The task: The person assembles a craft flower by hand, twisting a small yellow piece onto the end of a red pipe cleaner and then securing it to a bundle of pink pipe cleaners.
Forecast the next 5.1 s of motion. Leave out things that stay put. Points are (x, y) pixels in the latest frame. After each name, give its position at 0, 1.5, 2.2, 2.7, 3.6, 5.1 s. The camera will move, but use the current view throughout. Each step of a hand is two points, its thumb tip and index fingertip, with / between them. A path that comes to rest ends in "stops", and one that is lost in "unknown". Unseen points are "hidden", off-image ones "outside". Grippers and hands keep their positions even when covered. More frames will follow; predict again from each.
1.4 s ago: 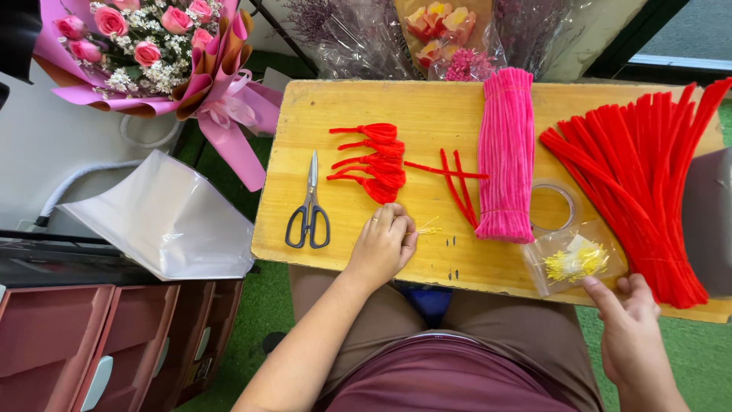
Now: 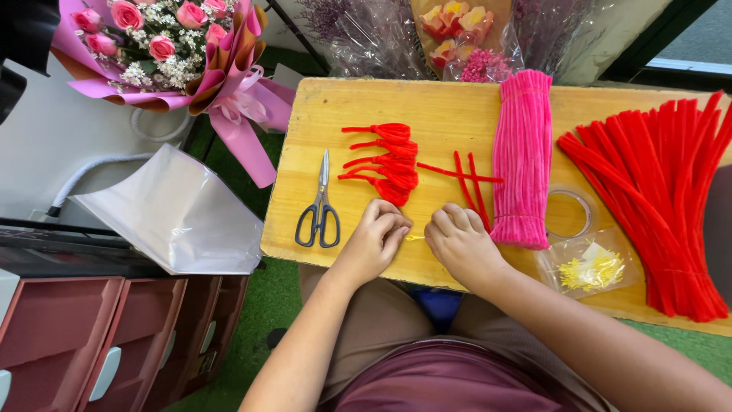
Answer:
small bunch of yellow flower stamens: (415, 237) (451, 215) (465, 231) (473, 233) (478, 234) (476, 224)
left hand: (406, 227)/(407, 227) (436, 221)/(436, 197) (460, 229)/(465, 219) (467, 233)/(472, 218) (466, 237)/(474, 230) (452, 222)/(459, 221)
right hand: (425, 233)/(433, 231) (459, 220)/(454, 214) (473, 237)/(462, 228) (481, 239)/(465, 233) (483, 241)/(472, 244) (489, 220)/(473, 211)

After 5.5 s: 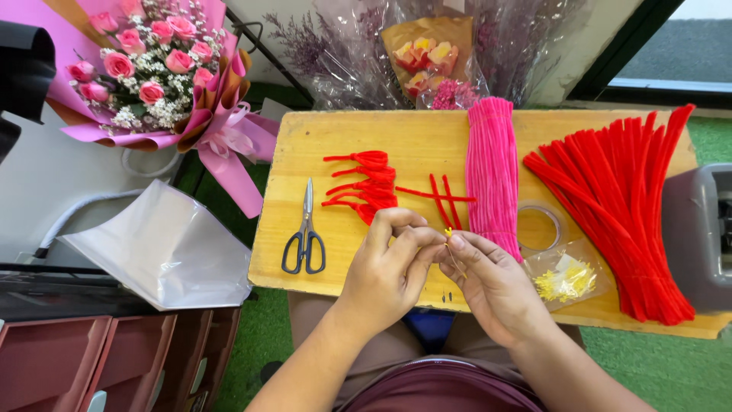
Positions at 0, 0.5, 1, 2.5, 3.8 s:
left hand: (436, 246)/(436, 237) (443, 240)/(450, 232) (448, 243)/(450, 236) (453, 240)/(455, 231) (440, 237)/(441, 226)

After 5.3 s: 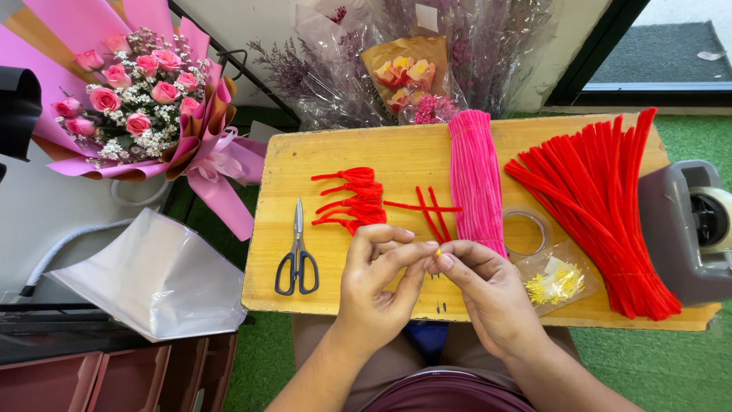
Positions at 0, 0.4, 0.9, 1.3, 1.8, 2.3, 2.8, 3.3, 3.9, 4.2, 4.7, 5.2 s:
left hand: (423, 257)/(433, 245) (423, 258)/(429, 242) (424, 261)/(434, 247) (425, 263)/(437, 252) (432, 252)/(441, 253) (437, 236)/(446, 234) (440, 239)/(445, 236) (438, 240)/(439, 235) (435, 241)/(435, 235) (430, 243)/(430, 237) (406, 240)/(413, 233) (441, 255)/(435, 238)
right hand: (443, 261)/(434, 258) (442, 262)/(435, 259) (441, 265)/(434, 261) (443, 266)/(434, 268) (443, 264)/(438, 268) (446, 256)/(443, 244) (442, 261)/(442, 251) (448, 248)/(445, 245) (460, 231)/(455, 229) (459, 231)/(455, 231) (441, 239)/(441, 241) (436, 242)/(437, 242)

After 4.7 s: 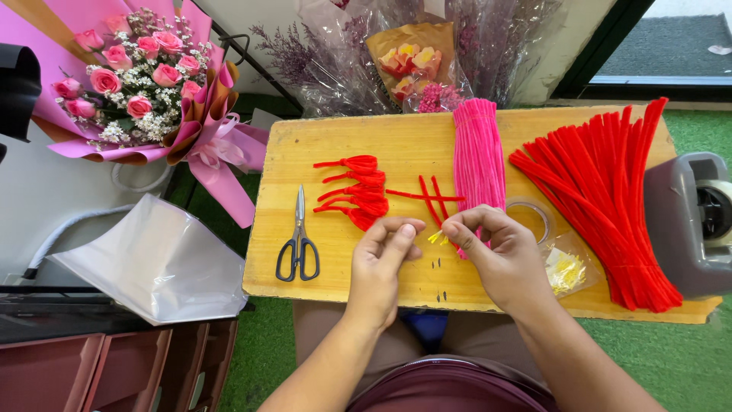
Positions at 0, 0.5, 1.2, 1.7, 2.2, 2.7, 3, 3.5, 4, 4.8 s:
small bunch of yellow flower stamens: (438, 237) (437, 234) (432, 229) (383, 233) (381, 212) (435, 231) (436, 230) (451, 234) (444, 234) (438, 229)
short red pipe cleaner: (426, 197) (426, 197) (426, 197) (424, 198) (433, 200) (444, 215) (445, 214) (452, 202) (462, 196) (460, 262)
left hand: (409, 227)/(416, 221) (444, 243)/(438, 226) (436, 235)/(432, 226) (389, 238)/(386, 231) (383, 213)/(383, 209) (435, 227)/(443, 225) (434, 224)/(444, 220) (447, 230)/(456, 224) (444, 231)/(445, 221) (438, 233)/(439, 228)
right hand: (445, 227)/(444, 229) (440, 230)/(440, 229) (444, 209)/(441, 200) (429, 203)/(430, 193) (453, 208)/(449, 196) (458, 223)/(449, 209) (452, 222)/(448, 210) (459, 204)/(461, 206) (464, 201)/(467, 196) (484, 256)/(466, 265)

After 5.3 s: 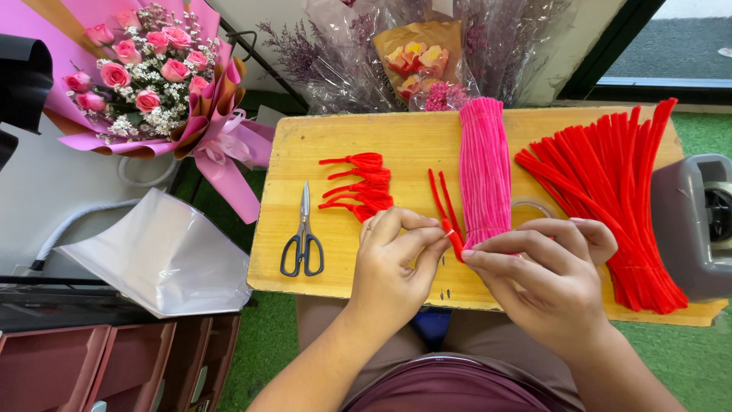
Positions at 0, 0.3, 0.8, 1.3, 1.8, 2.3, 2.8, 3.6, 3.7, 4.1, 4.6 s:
small bunch of yellow flower stamens: (448, 233) (459, 245) (461, 251) (461, 258) (459, 252) (462, 235) (449, 262) (439, 233) (438, 229) (436, 224) (442, 234)
short red pipe cleaner: (462, 256) (464, 249) (469, 251) (472, 260) (480, 253) (468, 250) (486, 288) (464, 250) (466, 245) (461, 253) (473, 252)
left hand: (446, 238)/(446, 236) (456, 248)/(455, 244) (459, 251)/(453, 252) (452, 255)/(452, 259) (442, 248)/(440, 257) (464, 273)/(468, 209) (463, 273)/(466, 262) (454, 238)/(454, 235) (451, 238)/(451, 235) (450, 236)/(450, 231) (459, 239)/(457, 235)
right hand: (478, 252)/(471, 262) (471, 247)/(476, 251) (471, 253)/(460, 223) (461, 271)/(465, 251) (467, 257)/(468, 253) (473, 250)/(477, 243) (463, 275)/(460, 272) (465, 257)/(463, 245) (466, 249)/(464, 237) (466, 245)/(467, 246) (459, 253)/(464, 246)

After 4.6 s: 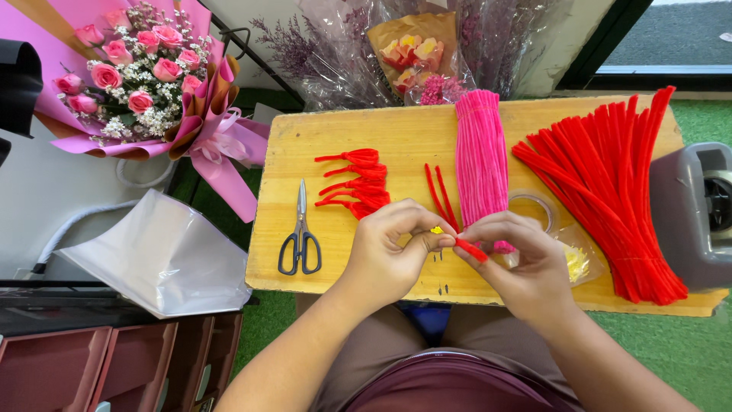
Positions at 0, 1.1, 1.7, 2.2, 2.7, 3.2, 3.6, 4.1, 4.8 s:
small bunch of yellow flower stamens: (437, 231) (437, 231) (436, 243) (443, 238) (450, 227) hidden hidden hidden (437, 255)
short red pipe cleaner: (469, 248) (461, 229) (455, 266) (458, 256) (465, 257) (453, 257) (451, 251) (460, 260) (453, 248)
left hand: (454, 236)/(452, 232) (445, 231)/(447, 234) (449, 243)/(448, 244) (449, 250)/(450, 227) (453, 259)/(461, 251) (456, 258)/(449, 253) (453, 256)/(442, 252) (445, 254)/(437, 255) (447, 260)/(454, 247)
right hand: (455, 250)/(460, 243) (457, 236)/(460, 242) (450, 255)/(444, 259) (461, 250)/(453, 247) (466, 244)/(458, 240) (453, 266)/(454, 265) (453, 267)/(455, 268) (444, 267)/(448, 267) (453, 260)/(453, 266)

